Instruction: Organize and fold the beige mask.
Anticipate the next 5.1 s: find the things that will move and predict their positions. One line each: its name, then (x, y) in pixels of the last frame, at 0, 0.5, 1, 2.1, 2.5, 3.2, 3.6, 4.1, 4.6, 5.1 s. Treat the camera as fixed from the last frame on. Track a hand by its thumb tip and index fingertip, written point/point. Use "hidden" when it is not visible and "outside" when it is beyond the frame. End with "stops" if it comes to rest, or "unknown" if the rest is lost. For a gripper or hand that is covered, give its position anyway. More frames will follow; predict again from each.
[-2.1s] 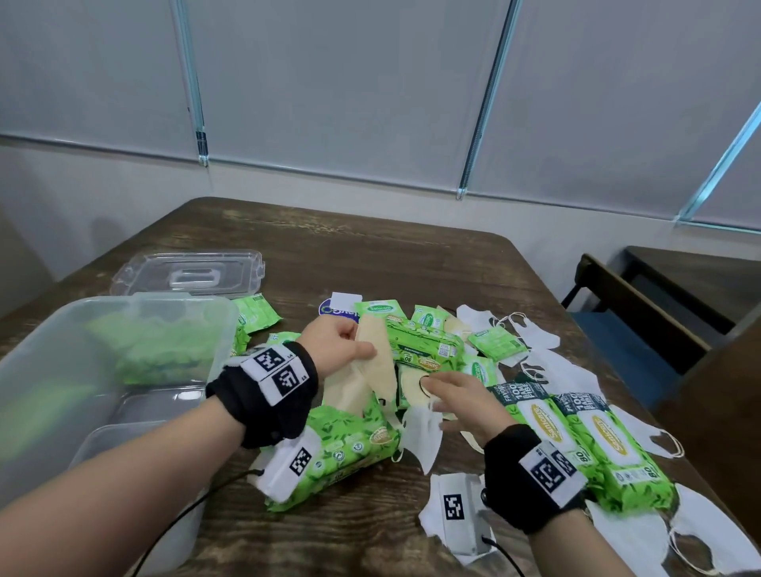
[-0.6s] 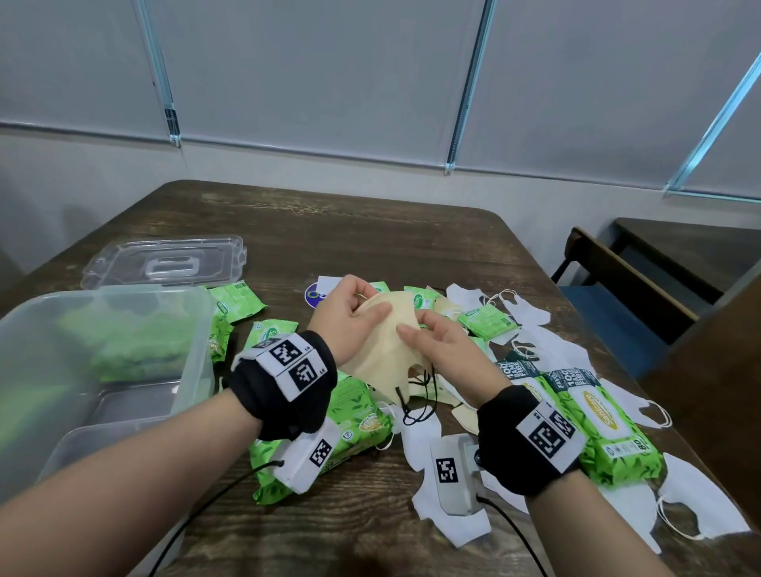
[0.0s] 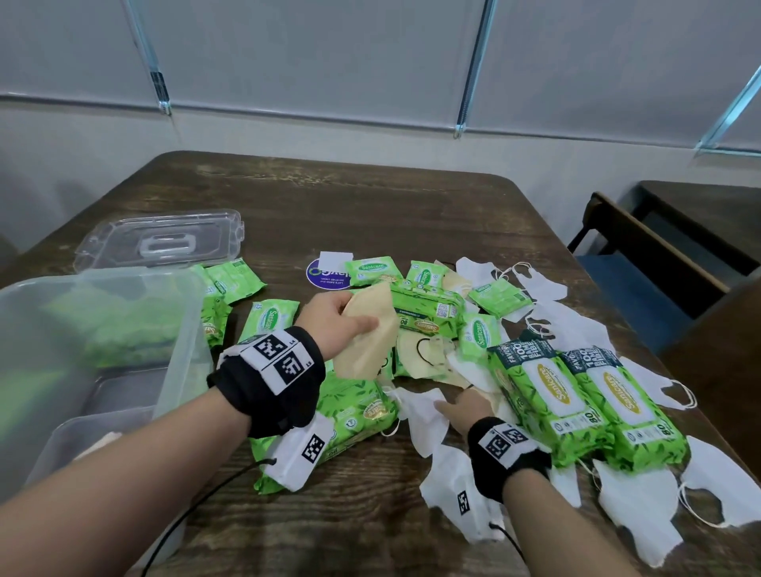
stack of beige masks: (369, 333) (366, 353) (391, 355) (405, 365) (411, 369) (386, 383) (373, 388) (375, 365) (388, 379) (398, 357)
white mask: (423, 416) (427, 406) (443, 348) hidden hidden hidden hidden hidden hidden hidden
white mask: (447, 483) (447, 483) (447, 483) (447, 483) (447, 483) (457, 497) (459, 495) (435, 342) (428, 322) (449, 331)
left hand: (378, 318)/(376, 306) (377, 338)/(370, 308) (408, 335)/(405, 325) (429, 325)/(419, 327) (419, 324)/(410, 331) (404, 351)/(403, 347) (393, 361)/(396, 352) (398, 333)/(399, 320) (420, 355)/(414, 342) (408, 327)/(419, 310)
right hand: (433, 403)/(449, 418) (445, 401)/(458, 408) (411, 337)/(417, 339) (433, 341)/(424, 333) (440, 346)/(425, 354) (464, 483)/(468, 469) (471, 464)/(467, 463) (434, 350)/(436, 350) (446, 301)/(414, 313) (432, 332)/(429, 334)

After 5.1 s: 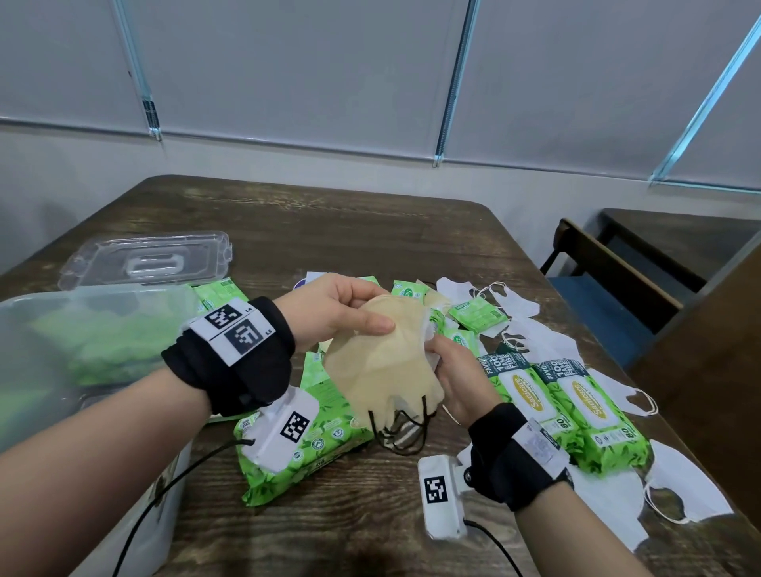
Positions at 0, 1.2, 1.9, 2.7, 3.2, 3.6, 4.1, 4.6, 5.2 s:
stack of beige masks: (383, 363) (402, 412) (416, 378) (437, 373) (432, 378) (427, 382) (447, 370) (409, 369) (418, 368)
beige mask: hidden (368, 326) (368, 326) (368, 326) (369, 320) (376, 298) (418, 319) (416, 354) hidden
left hand: (392, 333)/(401, 318) (407, 366)/(413, 368) (413, 399)/(409, 348) (354, 350)/(360, 342) (346, 351)/(342, 351) (355, 318)/(357, 320) (415, 318)/(405, 330) (408, 327)/(406, 323) (410, 330)/(399, 337)
right hand: (414, 341)/(411, 344) (414, 381)/(400, 389) (427, 375)/(418, 370) (437, 359)/(441, 359) (432, 366)/(434, 361) (428, 369)/(429, 366) (424, 373)/(417, 370) (419, 347)/(408, 340) (453, 322)/(407, 343)

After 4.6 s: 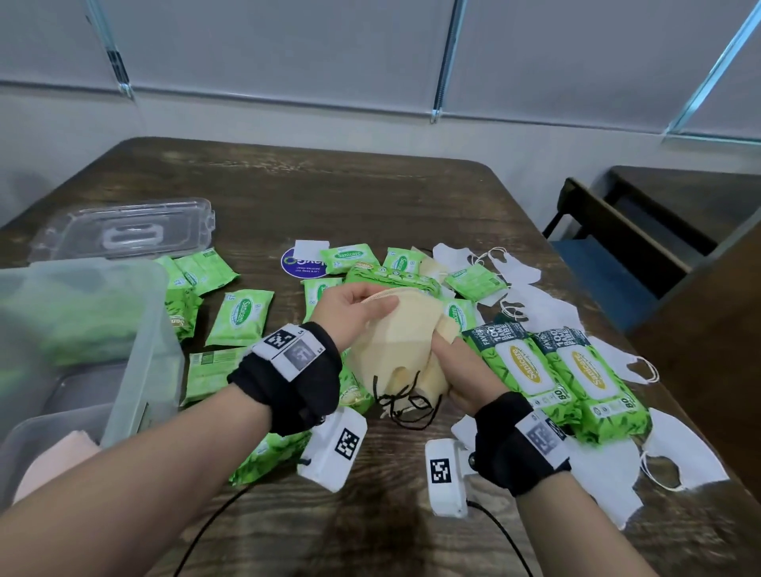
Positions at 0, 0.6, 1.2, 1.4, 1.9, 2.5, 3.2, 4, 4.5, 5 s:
stack of beige masks: (398, 345) (408, 344) (423, 337) (433, 339) (442, 362) (447, 359) (431, 345) (448, 375) (447, 377) (444, 382)
beige mask: (368, 379) (368, 379) (368, 379) (368, 379) (374, 383) (380, 322) (429, 341) hidden hidden hidden
beige mask: (396, 323) (396, 323) (396, 323) (396, 323) (396, 323) (396, 323) (396, 323) (396, 323) (411, 328) (411, 308)
left hand: (397, 301)/(394, 296) (400, 303)/(388, 311) (389, 352)/(403, 325) (381, 341)/(390, 320) (359, 382)/(386, 372) (382, 311)/(376, 305) (409, 299)/(409, 310) (384, 340)/(384, 335) (385, 366)/(394, 340) (396, 319)/(402, 292)
right hand: (410, 322)/(399, 313) (447, 293)/(398, 316) (413, 328)/(415, 320) (420, 329)/(432, 324) (436, 353)/(446, 346) (440, 350)/(449, 345) (423, 330)/(416, 318) (451, 361)/(452, 355) (451, 360)/(452, 356) (447, 363)/(447, 359)

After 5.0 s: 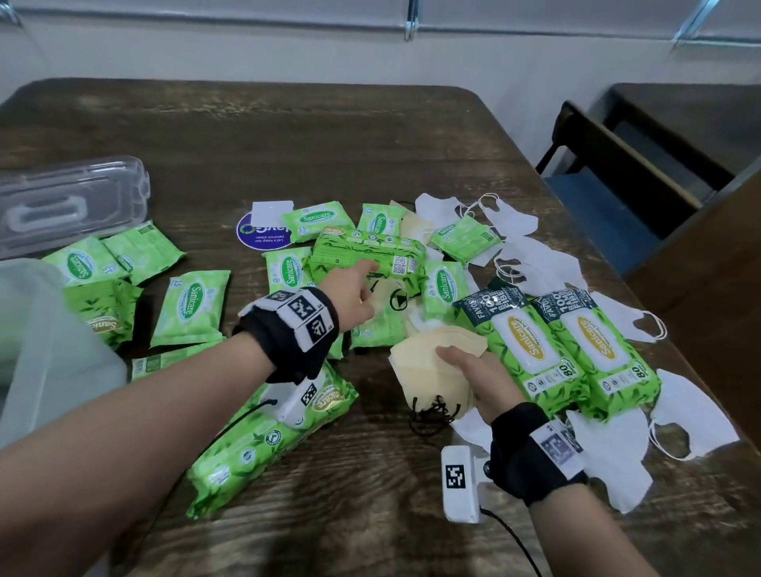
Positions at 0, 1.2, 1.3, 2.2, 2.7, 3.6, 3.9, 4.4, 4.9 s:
stack of beige masks: (434, 369) (402, 365) (393, 360) (422, 368) (426, 369) (437, 368) (432, 363) (422, 371) (406, 357)
beige mask: (388, 297) (386, 397) (391, 371) hidden hidden hidden hidden hidden hidden
beige mask: hidden hidden hidden (411, 314) (408, 327) (403, 318) (377, 291) (414, 341) (406, 353)
left hand: (373, 302)/(380, 266) (401, 340)/(378, 346) (407, 331)/(390, 342) (398, 306)/(398, 319) (407, 317)/(410, 309) (397, 315)/(391, 310) (369, 305)/(368, 277) (429, 330)/(414, 321) (412, 324)/(388, 314)
right hand: (437, 348)/(436, 341) (412, 336)/(398, 330) (405, 336)/(396, 336) (419, 361)/(423, 350) (417, 356)/(430, 355) (438, 359)/(441, 352) (433, 352)/(436, 340) (417, 355)/(420, 359) (445, 308)/(402, 328)

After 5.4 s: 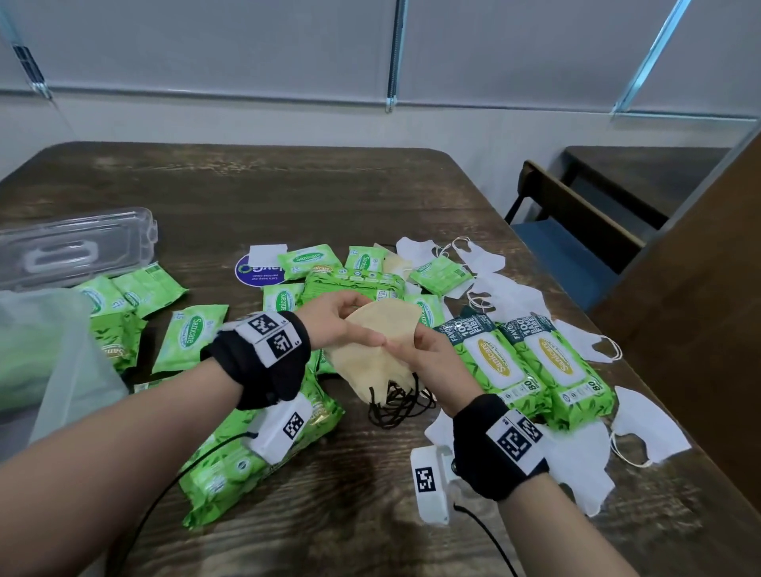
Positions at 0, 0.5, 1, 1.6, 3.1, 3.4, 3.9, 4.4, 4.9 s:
stack of beige masks: (378, 351) (343, 272) (343, 271) (324, 268) (342, 369) (324, 325) (324, 354) (343, 359) (325, 373)
beige mask: (397, 265) (397, 265) (394, 266) (427, 231) (365, 327) (426, 317) (359, 380) (346, 359) hidden
left hand: (386, 339)/(380, 315) (351, 274)/(346, 264) (354, 265)/(349, 260) (330, 263)/(326, 258) (362, 356)/(363, 336) (343, 318)/(336, 305) (354, 324)/(362, 331) (353, 328)/(345, 307) (330, 360)/(326, 353)
right hand: (386, 342)/(380, 330) (412, 274)/(406, 279) (401, 257)/(413, 257) (450, 222)/(446, 228) (387, 335)/(393, 337) (444, 319)/(443, 314) (365, 347)/(370, 352) (362, 343)/(365, 329) (404, 370)/(409, 379)

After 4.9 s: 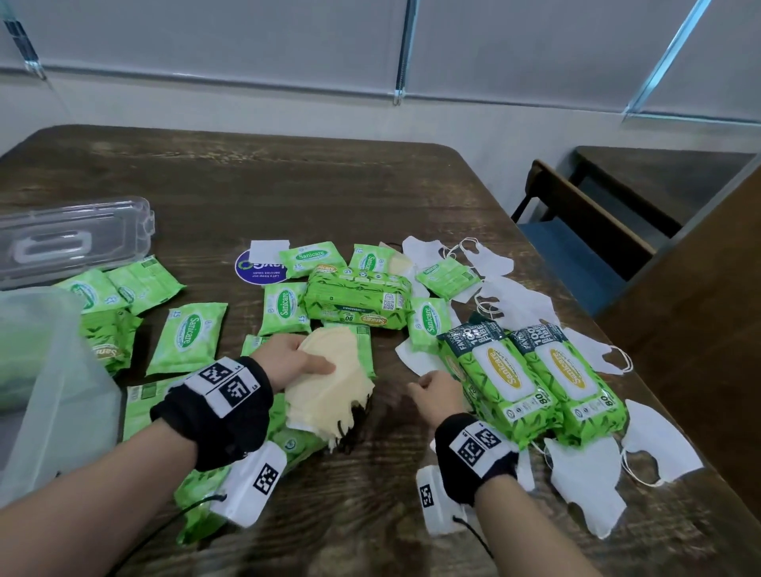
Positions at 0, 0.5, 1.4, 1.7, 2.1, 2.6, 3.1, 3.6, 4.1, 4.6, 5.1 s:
stack of beige masks: (329, 383) (338, 381) (356, 391) (319, 406) (352, 392) (368, 372) (353, 292) (327, 253) (326, 249) (322, 247) (318, 251)
beige mask: (428, 389) (423, 384) (363, 372) (349, 397) (355, 389) hidden hidden hidden hidden hidden hidden
beige mask: (400, 263) (400, 263) (400, 263) (400, 263) (400, 263) (400, 263) (400, 263) (400, 263) (396, 259) (395, 261) (418, 229)
left hand: (335, 370)/(331, 362) (351, 372)/(346, 358) (393, 391)/(371, 366) (357, 369)/(351, 370) (368, 347)/(353, 347) (383, 318)/(364, 324) (368, 308)/(358, 287) (339, 255)/(329, 247) (336, 252)/(327, 246) stops
right hand: (410, 379)/(415, 388) (434, 385)/(430, 386) (370, 362)/(391, 359) (392, 323)/(395, 335) (370, 362)/(361, 362) (387, 311)/(366, 312) (367, 299)/(364, 296) (403, 259)/(414, 254) (390, 266)/(405, 255) (404, 267)/(403, 269) (430, 231)/(440, 241)

